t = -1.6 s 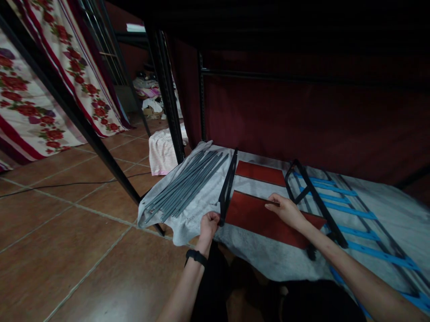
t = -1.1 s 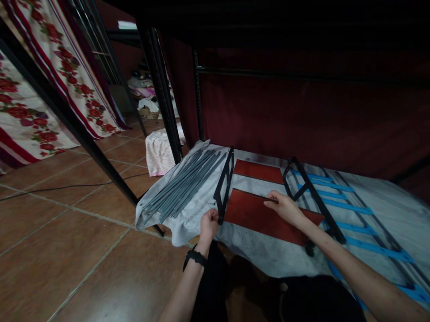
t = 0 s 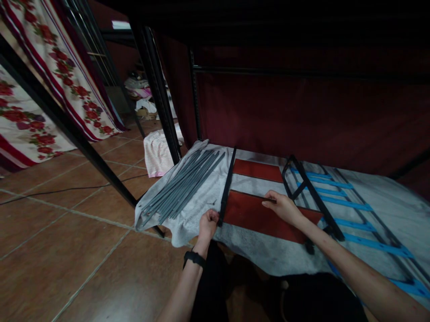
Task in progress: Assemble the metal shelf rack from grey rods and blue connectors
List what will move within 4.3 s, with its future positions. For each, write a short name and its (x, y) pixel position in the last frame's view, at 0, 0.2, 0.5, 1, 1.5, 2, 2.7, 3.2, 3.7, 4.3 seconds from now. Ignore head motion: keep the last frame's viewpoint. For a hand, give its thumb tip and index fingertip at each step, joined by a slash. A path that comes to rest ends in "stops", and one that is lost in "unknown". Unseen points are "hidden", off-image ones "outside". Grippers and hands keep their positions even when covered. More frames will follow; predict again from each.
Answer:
black-framed rack with red-brown shelves: (262, 198) (262, 197) (262, 197) (262, 197) (262, 198) (262, 198) (261, 198) (263, 197) (271, 199) (269, 197)
left hand: (218, 218)/(218, 218) (218, 215)/(218, 220) (219, 217)/(219, 217) (218, 216)/(218, 218) (218, 220)/(218, 221) (218, 221)/(219, 220) (219, 222)/(220, 214) (214, 219)/(216, 207) (266, 213)/(268, 205) (293, 221)/(312, 204)
right hand: (264, 202)/(266, 202) (264, 202)/(266, 202) (264, 202)/(266, 202) (264, 202)/(266, 202) (263, 203)/(265, 203) (263, 203)/(266, 203) (262, 202)/(264, 202) (261, 204)/(261, 203) (313, 215)/(301, 213) (315, 244)/(304, 235)

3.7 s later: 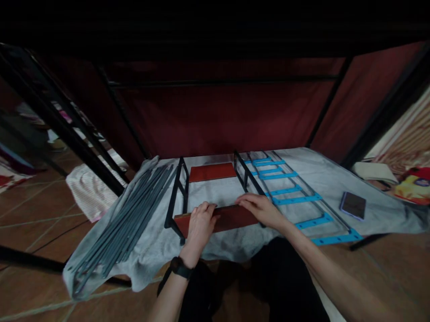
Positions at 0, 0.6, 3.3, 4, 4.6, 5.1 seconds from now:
black-framed rack with red-brown shelves: (215, 199) (219, 197) (218, 197) (218, 196) (219, 197) (224, 195)
left hand: (216, 214)/(217, 205) (240, 211)/(249, 191) (255, 203)/(262, 192) stops
right hand: (244, 202)/(238, 203) (266, 220)/(258, 217) (258, 212)/(257, 215) stops

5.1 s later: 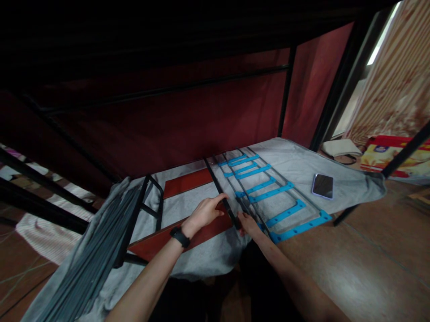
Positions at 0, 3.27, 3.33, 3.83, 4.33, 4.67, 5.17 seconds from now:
left hand: (223, 213)/(229, 199) (222, 213)/(229, 198) (222, 214)/(229, 198) (223, 214)/(230, 198) (223, 217)/(229, 196) (202, 230)/(205, 208) (171, 249)/(180, 226)

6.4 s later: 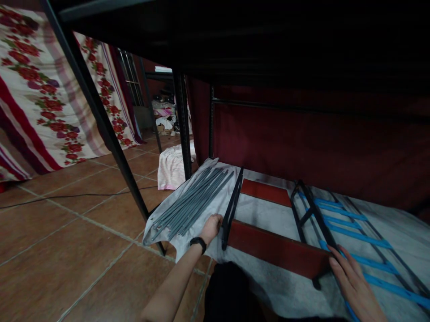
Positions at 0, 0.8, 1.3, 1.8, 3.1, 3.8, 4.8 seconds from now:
small metal hex key: hidden (225, 229) (257, 256) (257, 243) (252, 246) (220, 230) (222, 229)
left hand: (220, 226)/(222, 225) (225, 231)/(225, 224) (266, 262)/(265, 257) (258, 248)/(257, 239) (254, 244)/(256, 242) (225, 231)/(223, 221) (224, 231)/(226, 225)
right hand: (334, 268)/(329, 249) (319, 250)/(312, 235) (269, 237)/(262, 242) (259, 235)/(252, 236) (267, 218)/(267, 217) (283, 232)/(276, 231) (283, 244)/(276, 240)

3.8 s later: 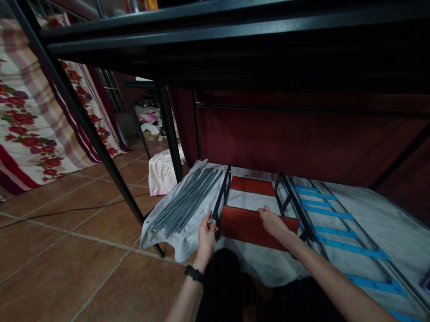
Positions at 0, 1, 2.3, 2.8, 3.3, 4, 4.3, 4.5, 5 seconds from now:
black-framed rack with red-brown shelves: (257, 210) (256, 211) (248, 214) (242, 215) (240, 215) (248, 213) (249, 211) (252, 211) (256, 210)
small metal hex key: (211, 222) (213, 221) (212, 215) (211, 217) (211, 215) (214, 211) stops
left hand: (215, 222)/(213, 214) (214, 222)/(216, 217) (211, 212)/(210, 213) (210, 214)/(210, 215) (212, 213)/(212, 214) (216, 214)/(219, 209) (220, 214)/(219, 208) (223, 218)/(219, 207) (216, 210)/(216, 206)
right hand: (265, 217)/(259, 217) (264, 226)/(259, 224) (264, 225)/(260, 222) (264, 225)/(262, 222) (265, 226)/(263, 223) (263, 226)/(258, 222) stops

